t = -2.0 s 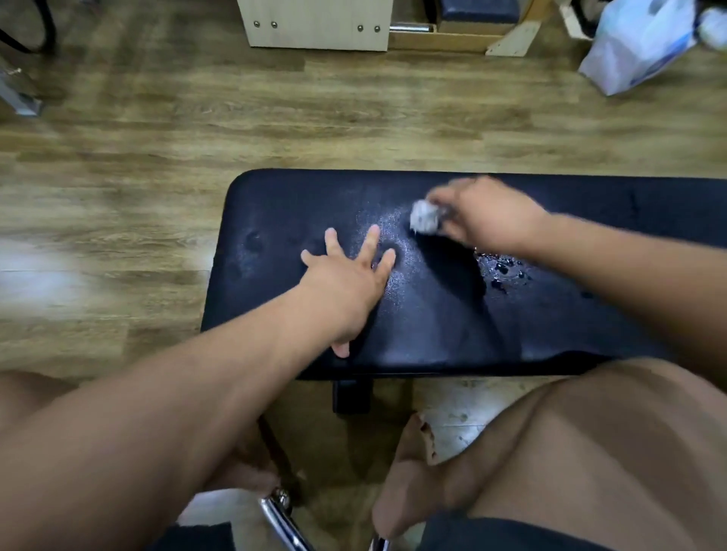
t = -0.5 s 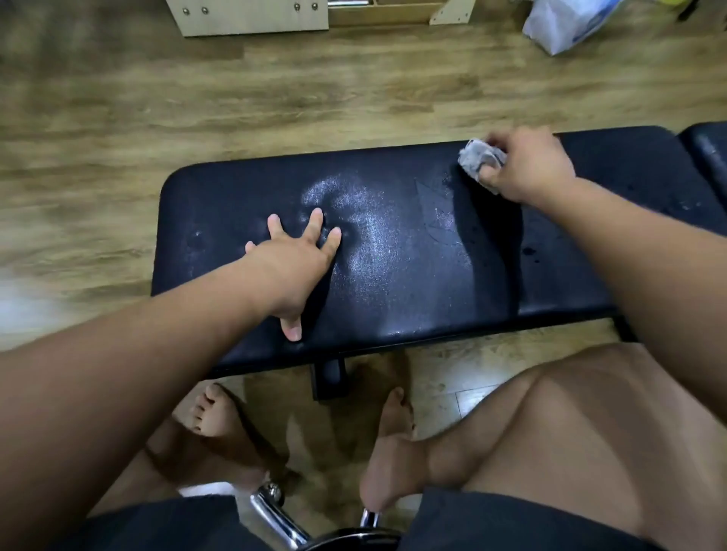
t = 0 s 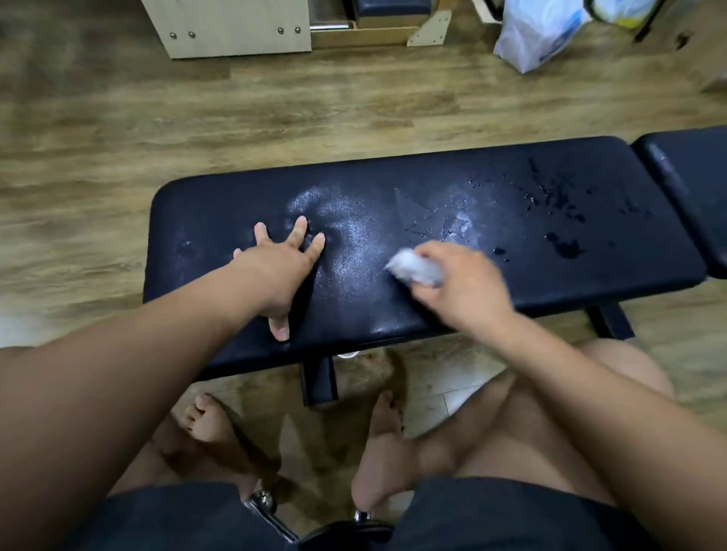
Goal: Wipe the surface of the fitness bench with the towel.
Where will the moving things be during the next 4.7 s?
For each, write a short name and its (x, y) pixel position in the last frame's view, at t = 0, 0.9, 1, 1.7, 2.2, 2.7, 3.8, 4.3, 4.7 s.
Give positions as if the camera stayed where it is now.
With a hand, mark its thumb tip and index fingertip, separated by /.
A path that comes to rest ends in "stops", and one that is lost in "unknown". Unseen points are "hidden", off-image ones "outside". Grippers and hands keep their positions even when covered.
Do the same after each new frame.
small crumpled white towel: (413, 268) (539, 292) (491, 285) (474, 287) (327, 300) (559, 258) (481, 270) (407, 288) (415, 208)
left hand: (276, 342)/(319, 232) (239, 334)/(210, 307) (211, 327)/(190, 310) (210, 377)/(217, 341) (270, 352)/(265, 316) (401, 360)/(410, 298) (410, 354)/(406, 293) (398, 380)/(380, 323) (377, 346)/(345, 295)
right hand: (415, 286)/(417, 260) (524, 301)/(538, 302) (487, 307)/(500, 302) (467, 298)/(484, 299) (327, 321)/(340, 302) (529, 274)/(546, 272) (494, 288)/(497, 276) (414, 312)/(415, 301) (432, 208)/(431, 198)

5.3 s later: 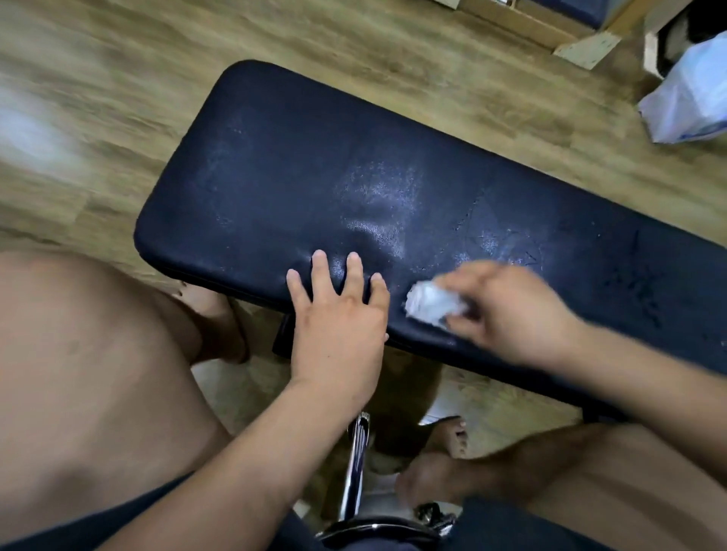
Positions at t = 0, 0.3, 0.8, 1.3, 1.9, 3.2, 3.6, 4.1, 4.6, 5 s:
small crumpled white towel: (433, 302) (485, 134) (459, 152) (321, 391) hidden (320, 155) (474, 160) (110, 194) (137, 240) (240, 69)
left hand: (384, 319)/(378, 262) (388, 321)/(380, 260) (337, 345)/(331, 278) (298, 293)/(300, 245) (211, 302)/(235, 242) (299, 338)/(301, 286) (306, 329)/(304, 250) (296, 321)/(299, 254) (311, 341)/(320, 303) (315, 344)/(316, 294)
right hand: (449, 298)/(439, 278) (500, 150)/(502, 145) (466, 156)/(474, 158) (323, 411)/(316, 386) (244, 345)/(235, 330) (290, 184)/(308, 179) (478, 183)/(497, 197) (131, 196)/(135, 183) (170, 249)/(157, 229) (246, 112)/(253, 103)

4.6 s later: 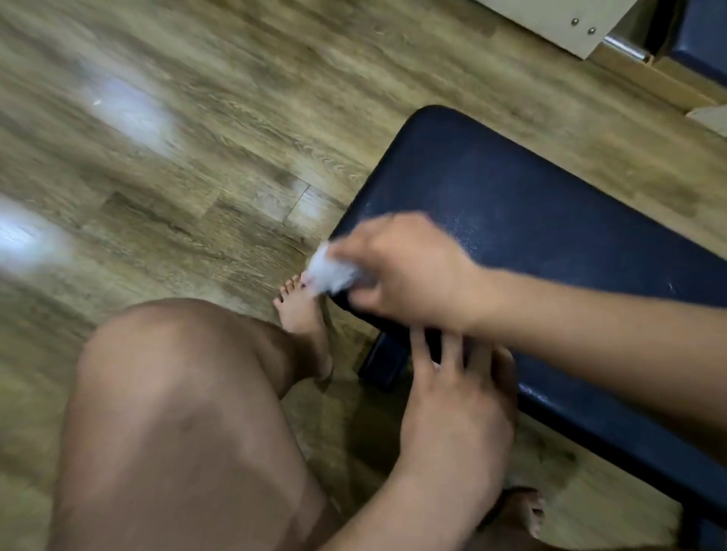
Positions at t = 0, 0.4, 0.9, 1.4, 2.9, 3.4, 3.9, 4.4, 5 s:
small crumpled white towel: (331, 270) (452, 120) (522, 130) (564, 156) outside outside outside outside outside
left hand: (487, 409)/(480, 363) (482, 410)/(480, 353) (496, 404)/(481, 362) (492, 426)/(479, 362) (620, 397)/(681, 300) (628, 404)/(678, 300) (712, 461)/outside (703, 456)/outside (703, 455)/outside
right hand: (363, 285)/(345, 261) (447, 161)/(448, 150) (536, 147)/(541, 134) (567, 174)/(574, 161) outside outside outside outside outside

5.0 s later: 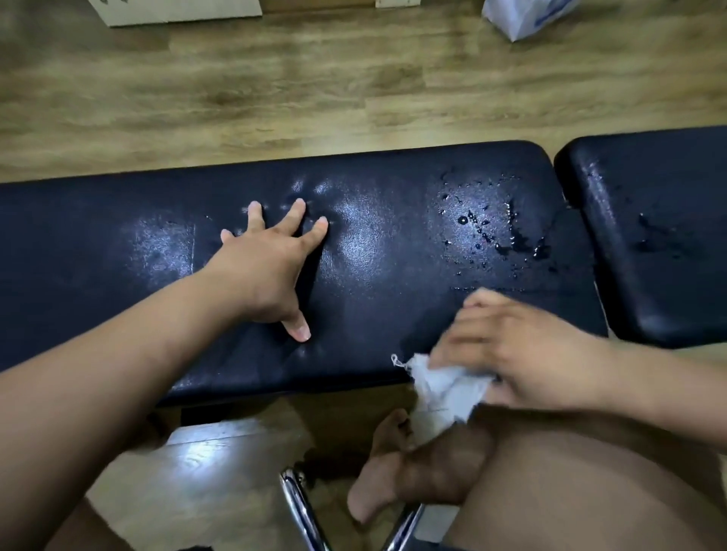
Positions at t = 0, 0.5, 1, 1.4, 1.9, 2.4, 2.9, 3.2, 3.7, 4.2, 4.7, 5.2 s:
small crumpled white towel: (444, 391) (444, 287) (463, 137) (495, 291) (532, 343) (534, 177) (541, 143) (587, 268) (490, 138) (509, 291) (345, 233) (518, 153)
left hand: (303, 342)/(324, 217) (301, 338)/(325, 215) (301, 340)/(325, 217) (299, 341)/(324, 218) (300, 340)/(323, 215) (301, 339)/(324, 214) (304, 338)/(326, 213) (303, 338)/(326, 214) (298, 338)/(325, 215) (301, 339)/(324, 214) (301, 338)/(323, 217) (308, 334)/(302, 217)
right hand: (460, 363)/(436, 341) (461, 300)/(439, 273) (485, 155)/(472, 133) (522, 275)/(503, 257) (564, 361)/(544, 344) (564, 211)/(546, 190) (554, 157)/(553, 139) (612, 308)/(593, 277) (493, 151)/(490, 141) (510, 283)/(495, 257) (348, 244)/(347, 223) (491, 161)/(509, 174)

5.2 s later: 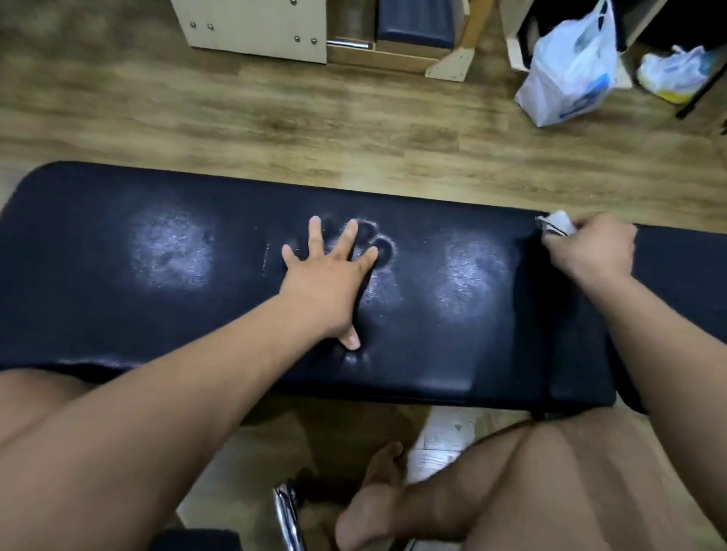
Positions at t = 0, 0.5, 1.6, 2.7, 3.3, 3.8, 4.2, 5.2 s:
small crumpled white towel: (557, 225) (271, 275) (579, 368) (278, 338) (368, 280) (622, 311) (316, 238) (554, 223)
left hand: (357, 344)/(368, 242) (200, 335)/(226, 305) (276, 372)/(276, 337) (257, 371)/(254, 351) (295, 361)/(273, 308) (297, 358)/(273, 306) (298, 361)/(274, 308) (270, 379)/(258, 308)
right hand: (533, 226)/(545, 240) (284, 291)/(282, 281) (563, 393)/(570, 370) (283, 356)/(289, 351) (363, 294)/(380, 293) (593, 296)/(617, 317) (337, 241)/(352, 248) (537, 233)/(564, 237)

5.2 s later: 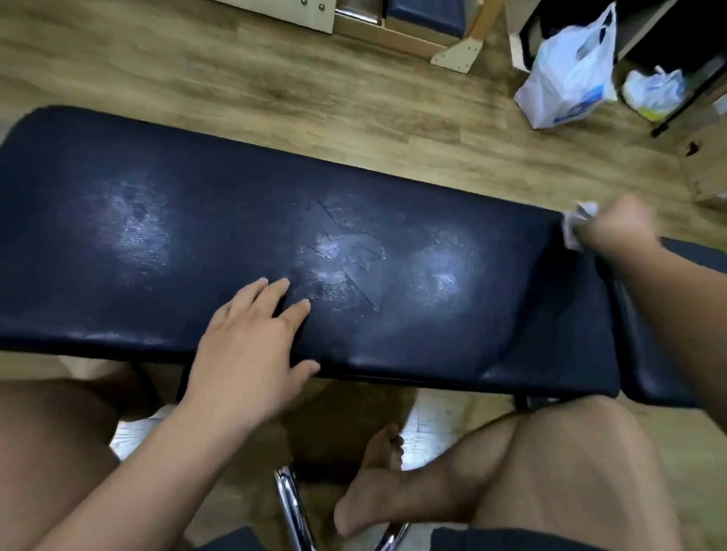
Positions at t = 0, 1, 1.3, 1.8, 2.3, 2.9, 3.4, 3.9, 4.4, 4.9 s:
small crumpled white towel: (579, 224) outside (390, 231) (59, 168) (328, 259) outside (363, 334) outside (462, 403) (168, 446)
left hand: (314, 361)/(299, 288) (171, 376)/(193, 303) (161, 407)/(187, 308) (71, 408)/(53, 310) (101, 392)/(82, 308) (40, 406)/(73, 375) (40, 419)/(31, 349) outside (54, 400)/(62, 346) (154, 450)/(154, 448)
right hand: (563, 232)/(586, 238) outside/(39, 125) (364, 228)/(407, 251) (48, 186)/(69, 175) (322, 256)/(351, 278) outside (364, 343)/(401, 368) outside (451, 398)/(468, 407) (210, 486)/(212, 460)

